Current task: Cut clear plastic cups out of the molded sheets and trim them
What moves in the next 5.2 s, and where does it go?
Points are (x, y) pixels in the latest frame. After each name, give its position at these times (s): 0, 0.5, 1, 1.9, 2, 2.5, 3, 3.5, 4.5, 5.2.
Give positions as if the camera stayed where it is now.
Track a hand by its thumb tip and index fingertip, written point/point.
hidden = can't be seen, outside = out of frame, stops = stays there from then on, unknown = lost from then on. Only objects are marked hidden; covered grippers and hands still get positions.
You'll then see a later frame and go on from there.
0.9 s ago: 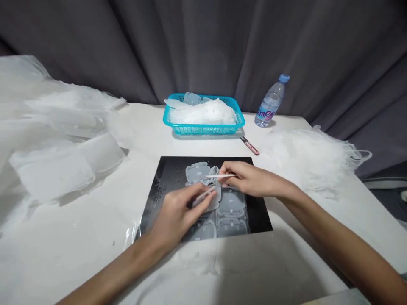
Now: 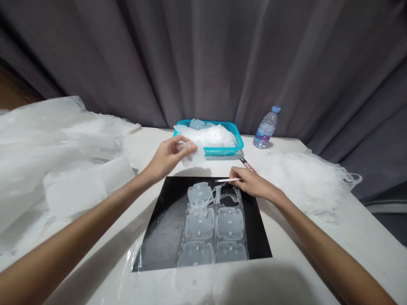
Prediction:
white flat trimming tool: (228, 180) (234, 169) (266, 194) (259, 225) (259, 222) (256, 231) (261, 223) (262, 223) (260, 194) (274, 229)
clear molded plastic sheet: (214, 227) (217, 223) (215, 219) stops
clear square plastic cup: (230, 222) (229, 210) (226, 199) (229, 199) (229, 199) (229, 199) (229, 199) (229, 199) (232, 185) (219, 202)
clear square plastic cup: (200, 224) (205, 215) (202, 201) hidden hidden hidden hidden hidden hidden (197, 196)
left hand: (199, 145)/(195, 147) (216, 205)/(217, 191) (203, 177)/(209, 172) (229, 224)/(227, 199) (229, 224)/(226, 198) (229, 224)/(226, 196) (230, 224)/(227, 194) (230, 224)/(227, 194) (230, 222)/(224, 182) (231, 196)/(228, 205)
right hand: (233, 180)/(233, 181) (233, 170)/(232, 172) (250, 182)/(237, 187) (234, 217)/(230, 220) (234, 216)/(231, 218) (234, 219)/(229, 222) (239, 218)/(233, 219) (239, 216)/(234, 220) (242, 183)/(238, 186) (239, 213)/(226, 209)

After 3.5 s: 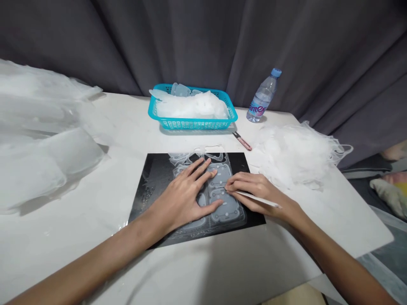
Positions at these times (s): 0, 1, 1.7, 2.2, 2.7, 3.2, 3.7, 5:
white flat trimming tool: (254, 197) (253, 169) (270, 202) (245, 197) (236, 194) (218, 170) (212, 168) (223, 162)
clear square plastic cup: (219, 176) (222, 162) (208, 180) (205, 180) (204, 180) (206, 189) (213, 194) (211, 192)
left hand: (220, 201)/(216, 171) (221, 199)/(213, 160) (223, 173)/(219, 183) (219, 176)/(215, 180) (218, 176)/(214, 181) (215, 173)/(208, 184) (212, 190)/(206, 197) (213, 186)/(208, 192)
right hand: (230, 193)/(225, 196) (233, 159)/(229, 162) (232, 190)/(217, 187) (223, 184)/(222, 188) (225, 182)/(227, 186) (200, 172)/(206, 176) (209, 161)/(209, 165) (226, 160)/(223, 163)

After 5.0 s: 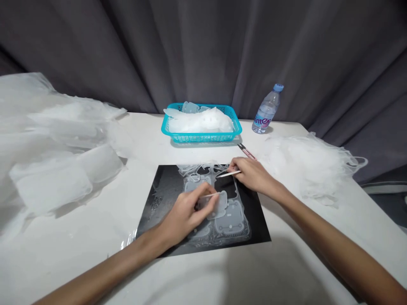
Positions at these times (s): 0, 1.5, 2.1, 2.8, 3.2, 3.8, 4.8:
white flat trimming tool: (229, 174) (229, 183) (228, 191) (226, 204) (223, 207) (229, 201) (233, 195)
clear square plastic cup: (216, 204) (187, 105) hidden hidden hidden hidden hidden
left hand: (217, 198)/(213, 203) (199, 105)/(196, 103) (205, 214)/(208, 192) (204, 208)/(203, 187) (202, 206)/(202, 187) (205, 207)/(204, 184) (205, 207)/(205, 182)
right hand: (232, 172)/(229, 175) (230, 172)/(232, 170) (223, 167)/(224, 162) (203, 203)/(203, 205) (202, 204)/(200, 206) (209, 201)/(209, 204) (212, 197)/(211, 200)

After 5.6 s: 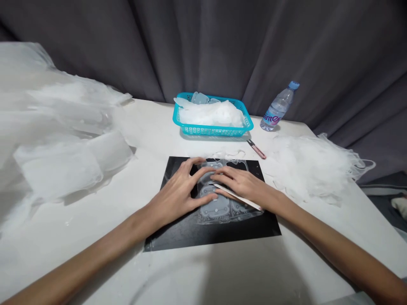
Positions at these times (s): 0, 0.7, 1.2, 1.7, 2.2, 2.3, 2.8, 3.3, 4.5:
white flat trimming tool: (238, 197) (243, 197) (242, 190) (250, 201) (225, 209) (224, 210) (227, 207) (228, 220) (235, 173)
clear square plastic cup: (211, 174) (210, 175) (207, 176) (211, 175) (209, 176) (208, 176) (210, 174) (210, 181) (208, 190)
left hand: (215, 194)/(216, 170) (212, 188)/(201, 197) (212, 188)/(200, 197) (210, 187)/(206, 190) (210, 185)/(205, 190) (210, 187)/(205, 192) (209, 192)/(210, 193) (211, 181)/(203, 193) (211, 192)/(213, 192)
right hand: (216, 190)/(211, 183) (216, 188)/(212, 186) (218, 191)/(212, 188) (227, 176)/(218, 179) (216, 187)/(210, 184) (216, 187)/(212, 188) (222, 177)/(221, 183) (216, 197)/(211, 193) (231, 186)/(236, 184)

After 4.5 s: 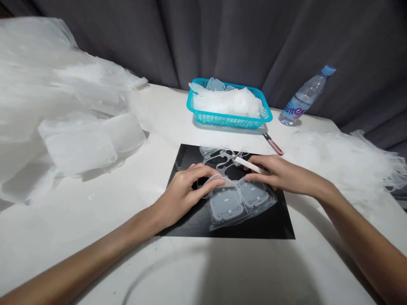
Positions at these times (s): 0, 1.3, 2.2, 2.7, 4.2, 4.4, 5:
white flat trimming tool: (248, 165) (225, 181) stops
pink-handled thread snips: (272, 143) (238, 176) (235, 179) (235, 178) (231, 180) (232, 180) (231, 184)
clear square plastic cup: (218, 180) (212, 184) (212, 185) (214, 185) (217, 191) (216, 193) (216, 197)
left hand: (222, 182)/(224, 183) (223, 187)/(223, 186) (222, 187)/(221, 190) (223, 187)/(223, 188) (220, 180)/(224, 193) (222, 179)/(221, 199) (223, 183)/(218, 199)
right hand: (244, 178)/(248, 178) (248, 181)/(230, 174) (242, 182)/(226, 171) (243, 181)/(227, 170) (236, 183)/(223, 168) (238, 184)/(225, 169) (238, 186)/(223, 172)

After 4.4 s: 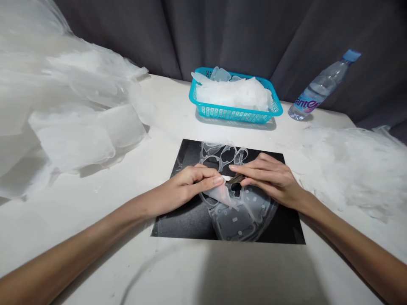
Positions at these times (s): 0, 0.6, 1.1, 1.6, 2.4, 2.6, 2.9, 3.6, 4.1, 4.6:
pink-handled thread snips: (237, 180) (237, 184) (237, 184) (236, 185) (237, 185) (237, 186) (246, 170) (265, 147) (282, 143) (282, 143)
clear square plastic cup: (220, 193) (219, 198) (219, 200) (218, 200) (218, 201) (218, 201) (219, 201) (214, 195) (210, 177) (222, 166)
left hand: (226, 178)/(225, 199) (228, 183)/(222, 199) (227, 184)/(218, 200) (225, 184)/(217, 201) (225, 185)/(221, 200) (226, 185)/(224, 199) (225, 186)/(222, 200) (212, 193)/(212, 201) (197, 185)/(209, 190) (212, 162)/(211, 187)
right hand: (244, 183)/(230, 168) (244, 186)/(227, 170) (244, 186)/(227, 171) (243, 188)/(227, 172) (245, 187)/(228, 173) (246, 188)/(229, 174) (252, 171)/(237, 163) (256, 152)/(251, 146) (222, 184)/(223, 175) (225, 177)/(230, 166)

